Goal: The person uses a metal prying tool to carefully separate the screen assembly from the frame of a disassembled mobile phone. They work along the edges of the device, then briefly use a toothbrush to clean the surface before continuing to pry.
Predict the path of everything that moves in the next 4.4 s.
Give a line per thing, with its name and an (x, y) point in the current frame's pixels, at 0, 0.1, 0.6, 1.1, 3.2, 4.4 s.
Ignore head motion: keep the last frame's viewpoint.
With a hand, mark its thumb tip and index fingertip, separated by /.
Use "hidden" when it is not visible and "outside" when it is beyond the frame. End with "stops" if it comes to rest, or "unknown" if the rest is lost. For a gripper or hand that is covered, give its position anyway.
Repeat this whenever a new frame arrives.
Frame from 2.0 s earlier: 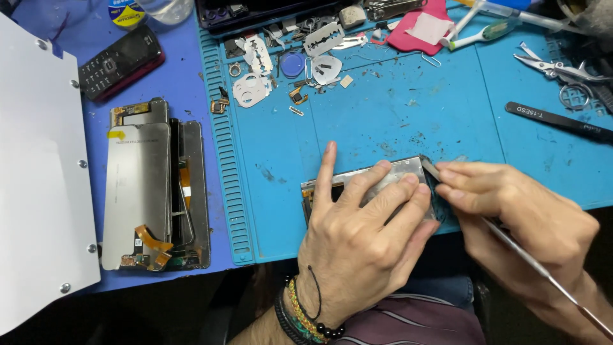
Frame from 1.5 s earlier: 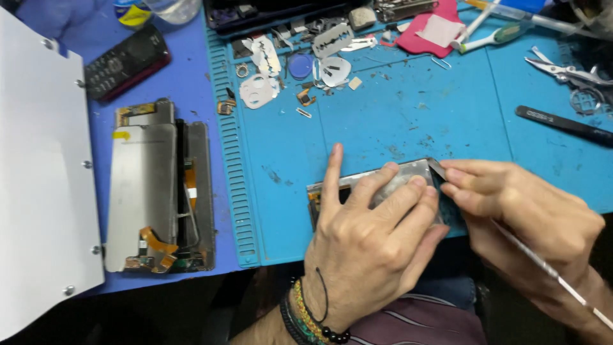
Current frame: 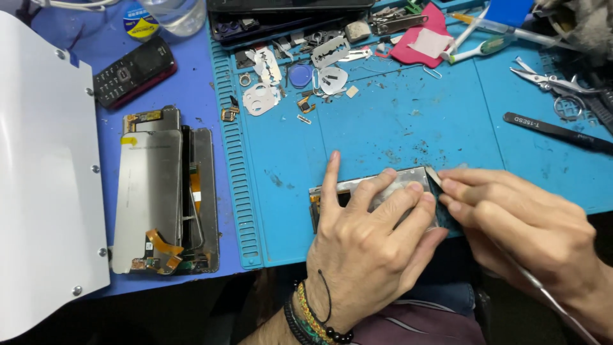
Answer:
phone screen assembly with silver back: (375, 204) (375, 204) (375, 204) (375, 204) (327, 196) (339, 199)
metal prying tool: (520, 268) (518, 265) (518, 263) outside hidden (565, 175)
crumpled grey cloth: (590, 23) (590, 23) (590, 23) (590, 23) (517, 128) outside
left hand: (445, 227)/(433, 203) (446, 225)/(432, 206) (443, 228)/(427, 208) (440, 248)/(387, 163) (365, 224)/(310, 154) (361, 222)/(326, 159)
right hand: (457, 219)/(458, 215) (461, 222)/(457, 217) (453, 200)/(457, 211) (589, 161)/(596, 180) (568, 146)/(501, 125) outside

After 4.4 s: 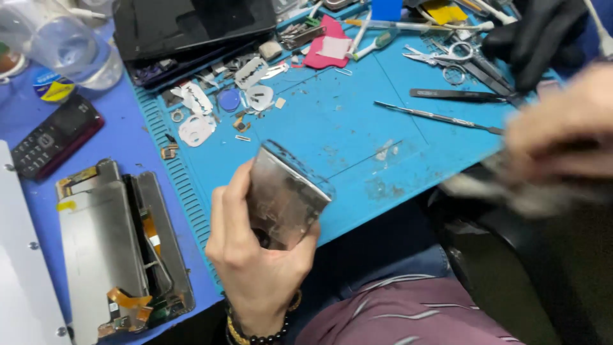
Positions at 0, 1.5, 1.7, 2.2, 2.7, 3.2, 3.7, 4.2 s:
phone screen assembly with silver back: (285, 198) (308, 186) (326, 193) (327, 206) (328, 208) (321, 210) stops
metal prying tool: (445, 119) (445, 119) (445, 119) (445, 119) (505, 130) (458, 150) (445, 185) (437, 183)
crumpled grey cloth: (525, 187) outside outside (445, 28) (445, 28) hidden hidden hidden
left hand: (307, 211)/(255, 163) (351, 208)/(290, 138) (376, 236)/(317, 150) (370, 230)/(331, 174) (385, 223)/(351, 185) (352, 195)/(352, 179) (348, 186)/(345, 176) (348, 185)/(345, 175)
right hand: (512, 178)/(516, 182) outside (456, 33)/(456, 15) (434, 157)/(435, 150) (496, 148)/(476, 141) (437, 155)/(439, 159) (427, 197)/(413, 180) (421, 205)/(420, 198)

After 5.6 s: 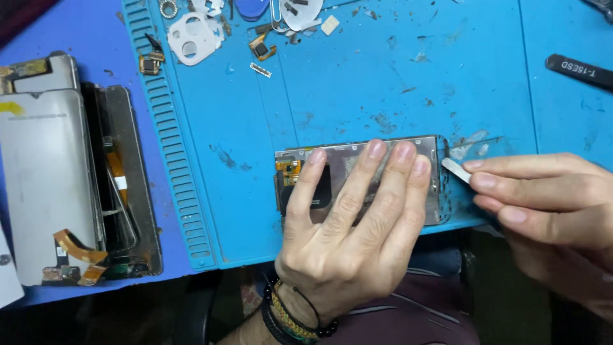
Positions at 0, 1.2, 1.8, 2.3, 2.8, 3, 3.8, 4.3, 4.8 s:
metal prying tool: (556, 228) (552, 231) (558, 240) (559, 242) (563, 252) (568, 237) (567, 239) (569, 247) (578, 246)
right hand: (498, 238)/(499, 217) (501, 226)/(505, 220) (488, 223)/(503, 234) (495, 227)/(513, 236) (495, 228)/(507, 243) (500, 197)/(509, 215) (492, 189)/(499, 227) (491, 189)/(505, 228) (499, 179)/(493, 198)

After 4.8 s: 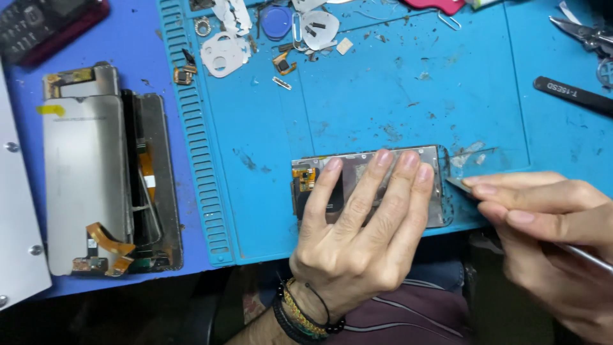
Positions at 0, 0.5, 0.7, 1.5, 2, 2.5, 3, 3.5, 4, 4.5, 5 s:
metal prying tool: (557, 243) (554, 232) (553, 238) (554, 249) (571, 220) (552, 259) (544, 270) (546, 273) (543, 268) (551, 267) (551, 269)
left hand: (422, 190)/(428, 171) (421, 190)/(426, 172) (419, 192)/(426, 173) (424, 195)/(429, 174) (423, 195)/(430, 178) (426, 200)/(433, 177) (418, 196)/(427, 169) (419, 198)/(427, 173) (416, 198)/(424, 172) (419, 200)/(428, 175) (414, 200)/(423, 177)
right hand: (487, 186)/(482, 204) (479, 186)/(477, 211) (472, 193)/(472, 207) (473, 195)/(485, 220) (483, 178)/(504, 202) (476, 213)/(498, 231) (474, 221)/(460, 218) (476, 243)/(480, 238) (470, 236)/(478, 240) (472, 228)/(487, 247) (460, 223)/(482, 246)

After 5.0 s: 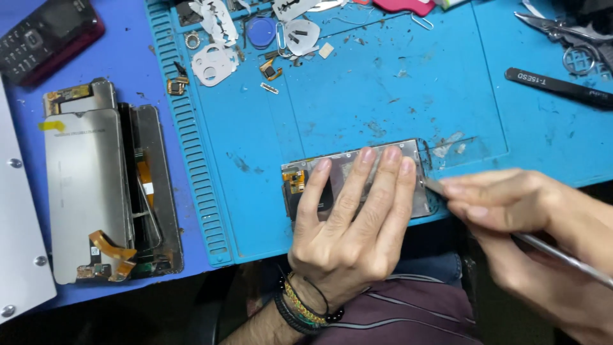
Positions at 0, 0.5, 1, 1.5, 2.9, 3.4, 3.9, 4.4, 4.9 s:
phone screen assembly with silver back: (357, 186) (357, 186) (357, 186) (357, 186) (359, 189) (364, 185) (361, 171) (354, 174) (355, 176)
metal prying tool: (534, 241) (534, 245) (532, 252) (533, 253) (528, 253) (538, 260) (536, 226) (517, 220) (529, 193)
left hand: (404, 185)/(411, 164) (406, 187)/(414, 164) (406, 190)/(415, 165) (406, 189)/(415, 164) (408, 187)/(417, 166) (423, 189)/(429, 178) (409, 187)/(418, 158) (411, 173)/(411, 163) (408, 172)/(410, 167)
right hand: (450, 207)/(471, 226) (456, 209)/(479, 234) (461, 215)/(450, 204) (454, 211)/(451, 205) (451, 227)/(463, 228) (452, 205)/(475, 218) (443, 173)/(456, 185) (456, 214)/(455, 195) (474, 217)/(465, 198)

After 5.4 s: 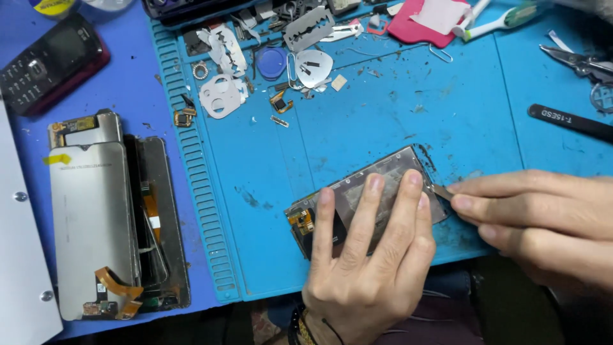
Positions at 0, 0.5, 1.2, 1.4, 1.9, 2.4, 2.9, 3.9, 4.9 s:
phone screen assembly with silver back: (368, 211) (368, 214) (366, 214) (370, 212) (375, 212) (395, 203) (422, 224) (348, 178) (303, 189)
metal prying tool: (546, 244) (547, 238) (541, 226) (547, 219) (536, 165) (565, 176) (567, 172) (571, 165) (571, 165)
green and white toothbrush: (505, 21) (505, 21) (505, 21) (505, 21) (505, 21) (505, 21) (505, 21) (505, 21) outside
left hand: (427, 209)/(427, 205) (432, 207)/(427, 210) (430, 206)/(422, 217) (431, 206)/(423, 220) (468, 269)/(441, 214) (439, 239)/(357, 126) (475, 259)/(408, 139) (411, 199)/(382, 130) (346, 211)/(319, 140)
right hand: (500, 256)/(472, 223) (498, 264)/(479, 233) (469, 228)/(459, 206) (497, 218)/(477, 178) (575, 196)/(575, 179) outside (437, 223)/(414, 166) outside outside

